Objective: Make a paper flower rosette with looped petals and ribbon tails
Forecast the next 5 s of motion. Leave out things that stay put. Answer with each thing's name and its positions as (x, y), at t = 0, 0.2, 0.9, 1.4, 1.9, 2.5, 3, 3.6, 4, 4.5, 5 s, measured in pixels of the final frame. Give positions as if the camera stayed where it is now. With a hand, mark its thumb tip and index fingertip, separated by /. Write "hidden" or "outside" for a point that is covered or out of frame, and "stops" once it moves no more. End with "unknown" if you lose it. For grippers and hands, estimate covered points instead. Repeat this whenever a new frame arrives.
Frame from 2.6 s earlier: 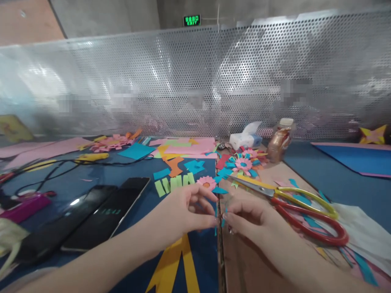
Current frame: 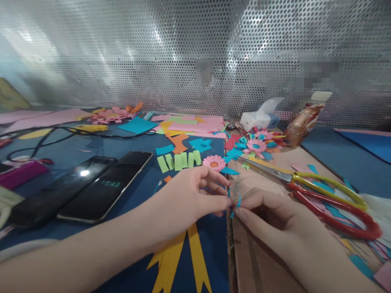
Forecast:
thin teal paper strip: (235, 205) (235, 205) (235, 206) (235, 207) (236, 205) (237, 204) (236, 203) (237, 205) (241, 199) (260, 251) (257, 234)
left hand: (235, 202)/(230, 187) (233, 202)/(229, 187) (233, 205)/(232, 184) (234, 205)/(230, 185) (234, 206)/(233, 185) (236, 207)/(233, 184) (236, 204)/(233, 182) (236, 206)/(232, 184) (236, 201)/(236, 183) (265, 218)/(281, 263) (270, 259)/(298, 285)
right hand: (238, 209)/(240, 219) (238, 208)/(240, 218) (238, 208)/(239, 217) (238, 210)/(240, 217) (237, 209)/(238, 217) (238, 210)/(242, 217) (237, 208)/(238, 212) (239, 207)/(238, 215) (244, 204)/(242, 211) (298, 249)/(266, 251) (296, 252)/(260, 246)

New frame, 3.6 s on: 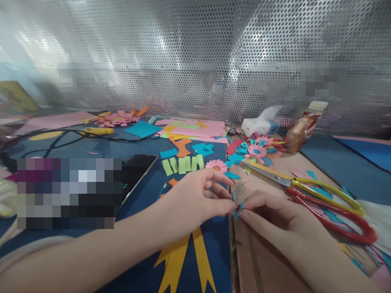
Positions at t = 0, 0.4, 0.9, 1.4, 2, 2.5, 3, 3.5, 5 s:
thin teal paper strip: (238, 208) (243, 202) (260, 248) (257, 234) (246, 218) (247, 218) (247, 219) stops
left hand: (238, 208)/(234, 188) (238, 204)/(238, 187) (264, 219)/(279, 259) (269, 255)/(294, 279) (250, 229)/(252, 246) (247, 216)/(242, 226) (243, 217)/(240, 222) (245, 216)/(241, 221) (248, 214)/(242, 213)
right hand: (240, 210)/(240, 217) (246, 207)/(244, 213) (295, 248)/(266, 249) (292, 251)/(260, 246) (250, 213)/(248, 226) (251, 212)/(248, 222) stops

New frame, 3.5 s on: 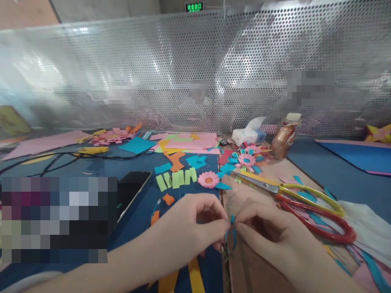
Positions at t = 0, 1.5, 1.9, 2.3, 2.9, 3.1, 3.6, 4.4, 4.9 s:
left hand: (230, 226)/(227, 231) (233, 223)/(229, 223) (232, 224)/(229, 223) (233, 226)/(230, 223) (239, 225)/(231, 224) (236, 222)/(230, 225) (234, 213)/(228, 221) (241, 214)/(235, 229) (233, 217)/(228, 223)
right hand: (238, 222)/(235, 230) (237, 223)/(234, 232) (234, 223)/(232, 232) (235, 226)/(233, 234) (238, 227)/(235, 237) (237, 226)/(233, 235) (233, 221)/(231, 232) (228, 225)/(240, 241) (227, 229)/(236, 240)

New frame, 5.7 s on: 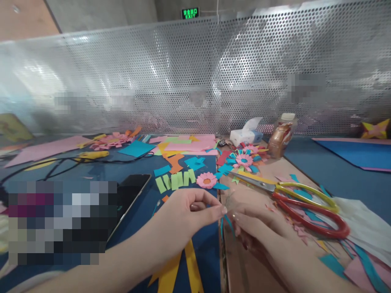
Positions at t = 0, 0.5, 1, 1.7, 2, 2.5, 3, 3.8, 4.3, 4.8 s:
thin teal paper strip: (226, 221) (226, 213) (234, 218) (228, 202) (232, 207) (232, 207) (234, 212) (241, 222) (236, 218) (234, 212)
left hand: (226, 209)/(221, 215) (226, 205)/(220, 210) (232, 205)/(220, 227) (228, 212)/(226, 219) (230, 219)/(227, 227) (230, 217)/(226, 226) (234, 220)/(229, 232) (239, 236)/(234, 244) (237, 230)/(233, 237) (234, 224)/(227, 232)
right hand: (232, 213)/(238, 234) (227, 222)/(222, 226) (247, 213)/(232, 213) (234, 206)/(230, 204) (237, 208)/(232, 208) (242, 203)/(236, 212) (235, 202)/(230, 218) (248, 201)/(230, 210) (236, 207)/(236, 228) (248, 194)/(238, 213)

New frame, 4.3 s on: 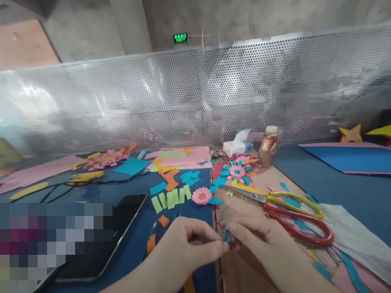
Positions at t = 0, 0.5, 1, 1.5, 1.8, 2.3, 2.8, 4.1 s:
thin teal paper strip: (227, 234) (226, 228) (226, 237) (226, 232) (221, 218) (197, 221) (185, 212) (198, 202)
left hand: (227, 247)/(225, 255) (225, 241)/(219, 249) (227, 245)/(221, 255) (221, 239)/(217, 252) (221, 228)/(215, 240) (139, 227)/(150, 221) outside/(132, 282) (181, 196)/(185, 202)
right hand: (225, 224)/(227, 245) (236, 209)/(229, 229) (226, 222)/(226, 237) (223, 212)/(225, 231) (226, 209)/(232, 227) (200, 209)/(201, 223) (197, 196)/(194, 205) (207, 203)/(211, 221)

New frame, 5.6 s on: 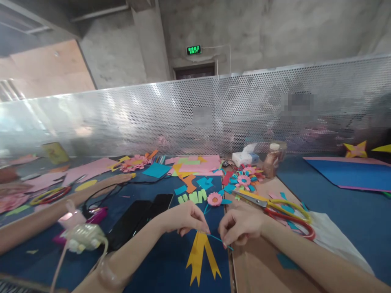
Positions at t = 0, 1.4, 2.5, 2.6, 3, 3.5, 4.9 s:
thin teal paper strip: (219, 240) (212, 212) (213, 212) (213, 212) (212, 209) stops
left hand: (208, 229)/(208, 232) (211, 209)/(207, 212) (214, 214)/(207, 215) (215, 216)/(208, 216) (211, 211)/(207, 207) (209, 209)/(205, 198) (211, 208)/(207, 212)
right hand: (226, 245)/(225, 244) (214, 204)/(216, 211) (215, 209)/(217, 219) (215, 209)/(217, 219) (214, 209)/(213, 214) (210, 212)/(209, 218) (211, 212)/(211, 220)

